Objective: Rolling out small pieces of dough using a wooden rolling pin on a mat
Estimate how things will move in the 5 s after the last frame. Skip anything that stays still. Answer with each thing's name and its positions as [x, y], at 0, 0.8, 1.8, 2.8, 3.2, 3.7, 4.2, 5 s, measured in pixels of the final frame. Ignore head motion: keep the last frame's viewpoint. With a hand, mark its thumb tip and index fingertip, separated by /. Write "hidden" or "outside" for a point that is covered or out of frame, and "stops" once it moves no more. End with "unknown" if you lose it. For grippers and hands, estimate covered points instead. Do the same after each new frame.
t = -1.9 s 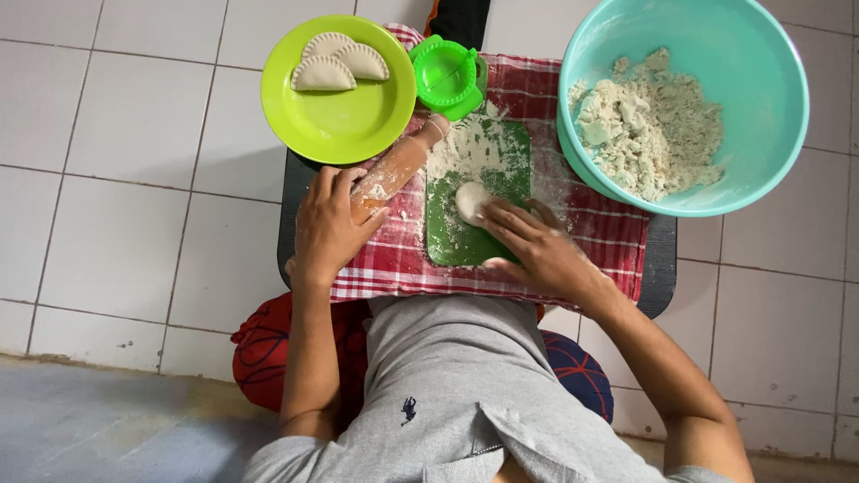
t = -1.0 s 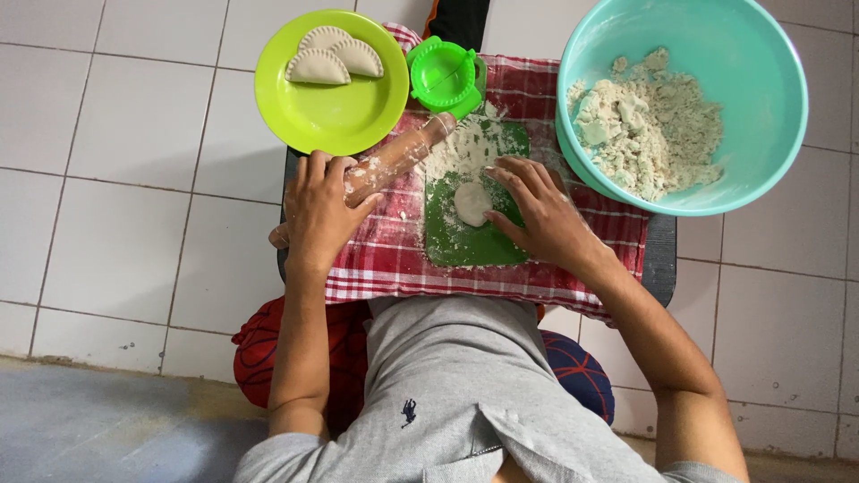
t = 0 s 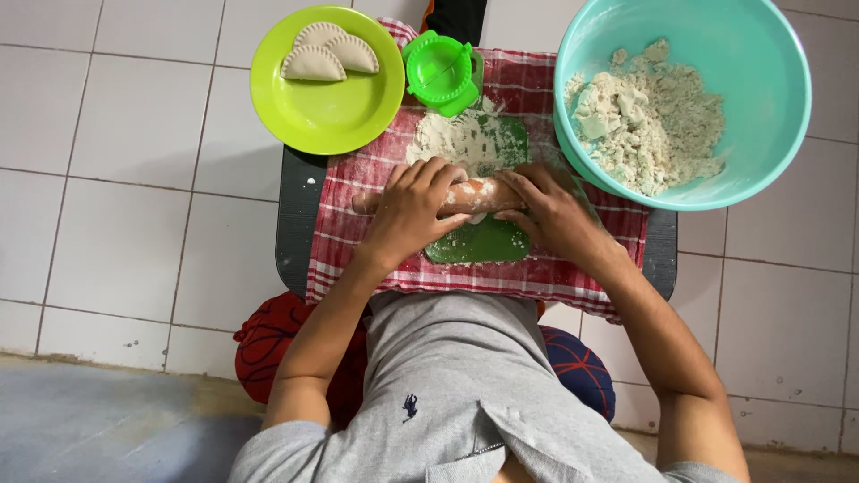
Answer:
wooden rolling pin: [459, 197] [456, 207] [458, 206] [457, 205] [452, 185] [448, 167] [450, 169] [473, 182]
lime green plate with three dumplings: [327, 81] [327, 81] [327, 101] [311, 74] [315, 80] [315, 85] [315, 87] [330, 93]
left hand: [463, 214]/[460, 176] [328, 161]/[303, 163] [293, 151]/[276, 144] [279, 130]/[264, 125] [284, 136]/[268, 128] [283, 141]/[268, 132] [283, 141]/[268, 132] [296, 144]/[282, 133]
right hand: [501, 211]/[498, 167] [500, 219]/[490, 178] [499, 222]/[493, 181] [497, 219]/[492, 178] [491, 213]/[492, 169] [481, 201]/[490, 159] [482, 205]/[490, 161] [504, 216]/[516, 176]

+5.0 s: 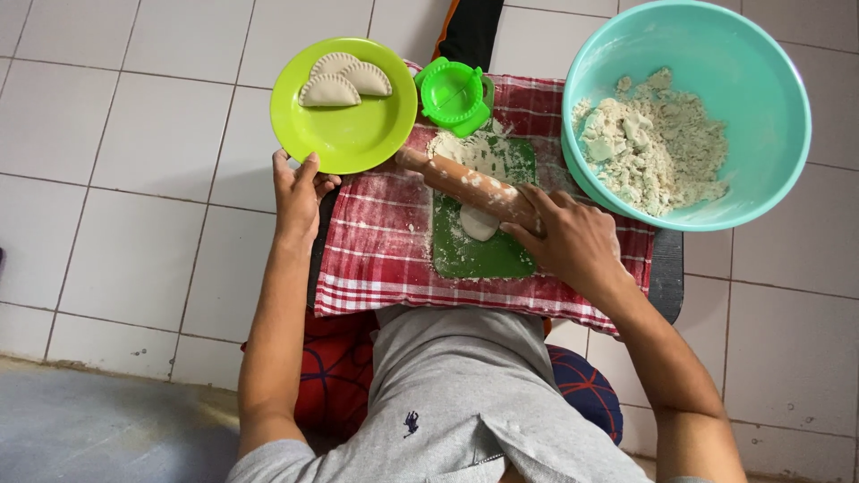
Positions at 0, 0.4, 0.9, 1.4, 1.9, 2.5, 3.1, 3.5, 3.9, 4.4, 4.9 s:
wooden rolling pin: [481, 192] [495, 194] [482, 203] [478, 209] [477, 210] [477, 210] [477, 209] [483, 195] [482, 200] [475, 222] [477, 236]
left hand: [309, 154]/[296, 145] [320, 163]/[301, 154] [318, 166]/[285, 157] [307, 165]/[285, 142] [296, 160]/[290, 149] [317, 162]/[316, 153] [315, 170]/[318, 157] [330, 173]/[307, 161] [448, 161]/[449, 153] [425, 190]/[430, 182] [445, 232]/[442, 209]
right hand: [511, 226]/[522, 186] [528, 236]/[543, 195] [520, 239]/[524, 197] [515, 239]/[511, 197] [513, 240]/[509, 197] [511, 241]/[508, 199] [513, 240]/[511, 197] [519, 228]/[518, 186] [507, 222]/[506, 183] [509, 236]/[513, 199] [505, 254]/[507, 214]

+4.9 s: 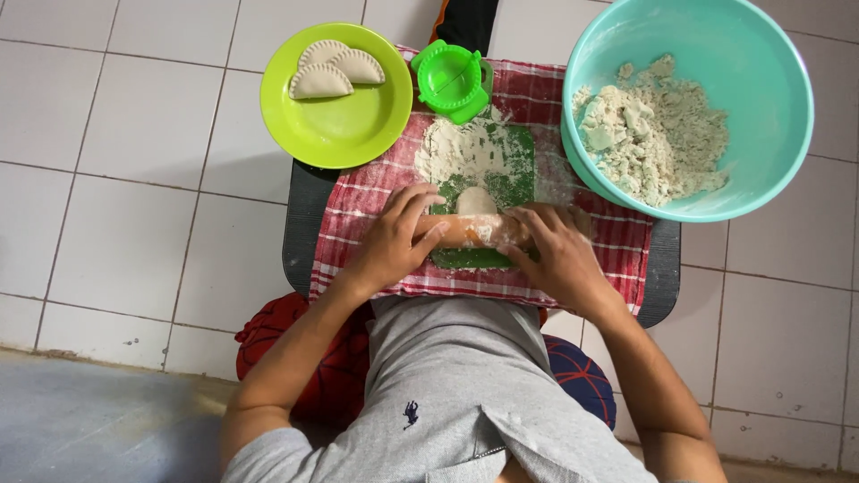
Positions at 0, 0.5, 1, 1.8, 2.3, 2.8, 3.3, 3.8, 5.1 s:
wooden rolling pin: [476, 231] [479, 192] [480, 172] [480, 209] [476, 242] [479, 232] [487, 193] [491, 179] [481, 201]
left hand: [444, 226]/[442, 203] [467, 177]/[459, 148] [461, 133]/[461, 119] [441, 196]/[443, 177] [444, 255]/[441, 215] [458, 233]/[453, 193] [461, 138]/[464, 121] [469, 117]/[475, 91] [454, 192]/[448, 175]
right hand: [505, 249]/[507, 209] [509, 181]/[502, 173] [515, 150]/[510, 149] [515, 203]/[513, 177] [510, 258]/[515, 229] [512, 244]/[516, 221] [533, 172]/[519, 159] [531, 190]/[534, 144] [500, 178]/[497, 175]

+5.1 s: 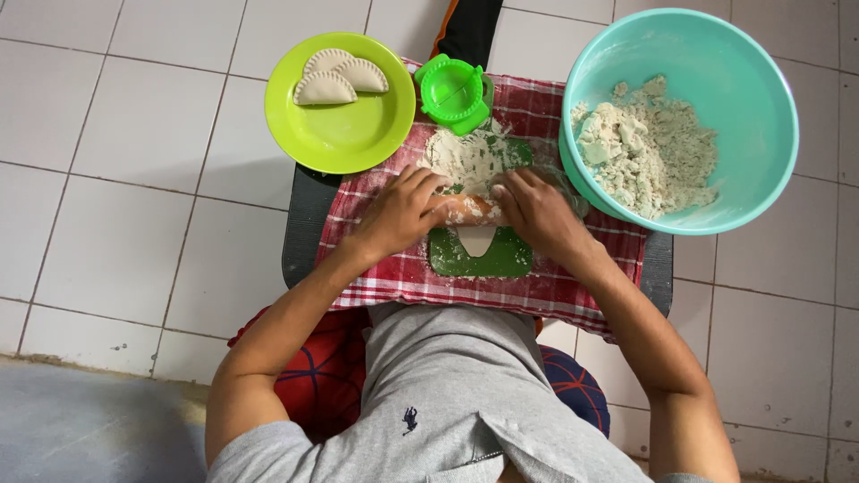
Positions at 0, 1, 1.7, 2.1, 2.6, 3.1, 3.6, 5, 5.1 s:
wooden rolling pin: [478, 211] [476, 215] [444, 172] [437, 169] [435, 169] [435, 170] [437, 173] [479, 236] [479, 244]
left hand: [452, 202]/[445, 185] [454, 233]/[450, 197] [422, 210]/[403, 171] [417, 203]/[400, 169] [416, 203]/[397, 169] [415, 204]/[399, 170] [416, 208]/[399, 173] [452, 213]/[453, 207] [449, 220]/[451, 214]
right hand: [498, 189]/[495, 186] [487, 230]/[498, 202] [465, 230]/[485, 183] [463, 212]/[479, 184] [472, 214]/[487, 205] [507, 228]/[510, 202] [520, 219]/[521, 211] [532, 227]/[523, 213] [535, 233]/[525, 226]

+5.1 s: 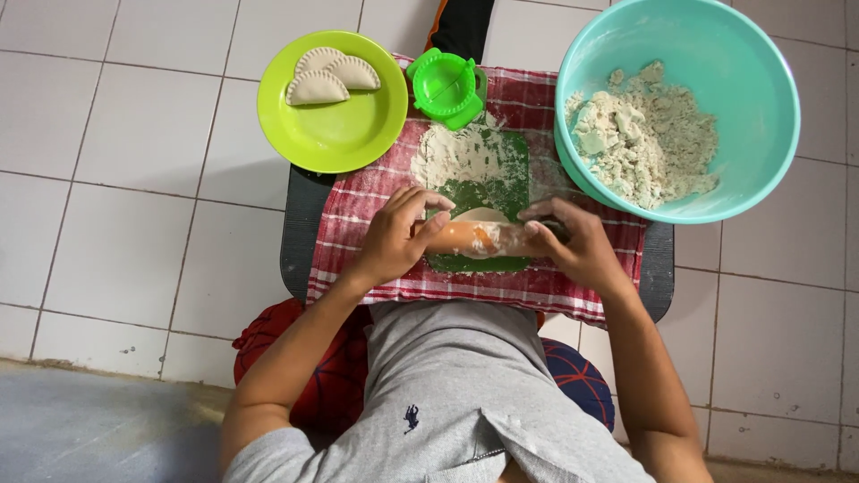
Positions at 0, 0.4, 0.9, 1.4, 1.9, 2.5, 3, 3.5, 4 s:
wooden rolling pin: [475, 239] [473, 255] [476, 231] [476, 210] [476, 208] [476, 207] [474, 218] [479, 227] [480, 240]
left hand: [444, 216]/[447, 209] [451, 254]/[448, 234] [464, 227]/[456, 198] [462, 197]/[450, 174] [457, 188]/[445, 175] [449, 190]/[442, 179] [450, 202]/[447, 190] [453, 210]/[446, 198] [450, 221]/[447, 210]
right hand: [531, 226]/[521, 219] [534, 254]/[525, 249] [514, 241]/[516, 221] [508, 202]/[509, 188] [512, 194]/[506, 183] [514, 191]/[507, 183] [509, 207]/[518, 205] [524, 213]/[522, 202] [532, 226]/[529, 227]

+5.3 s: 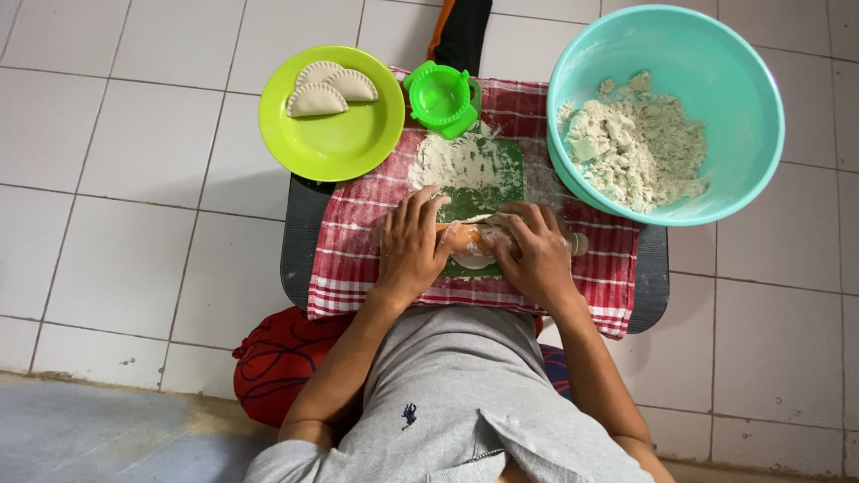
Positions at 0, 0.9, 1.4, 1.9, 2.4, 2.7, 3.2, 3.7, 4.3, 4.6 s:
wooden rolling pin: [478, 240] [479, 266] [471, 268] [413, 202] [407, 194] [405, 199] [407, 199] [409, 199] [408, 205] [407, 206]
left hand: [459, 224]/[446, 200] [443, 278]/[439, 242] [452, 293]/[451, 250] [404, 240]/[381, 204] [397, 233]/[376, 202] [396, 236]/[374, 206] [396, 236]/[376, 207] [397, 235]/[376, 206] [409, 228]/[389, 200] [423, 225]/[409, 196]
right hand: [492, 240]/[497, 221] [494, 288]/[503, 255] [494, 286]/[491, 248] [500, 203]/[494, 178] [465, 181]/[465, 176] [481, 196]/[482, 194] [490, 232]/[482, 217] [458, 278]/[464, 220] [482, 284]/[486, 230] [458, 307]/[456, 251]

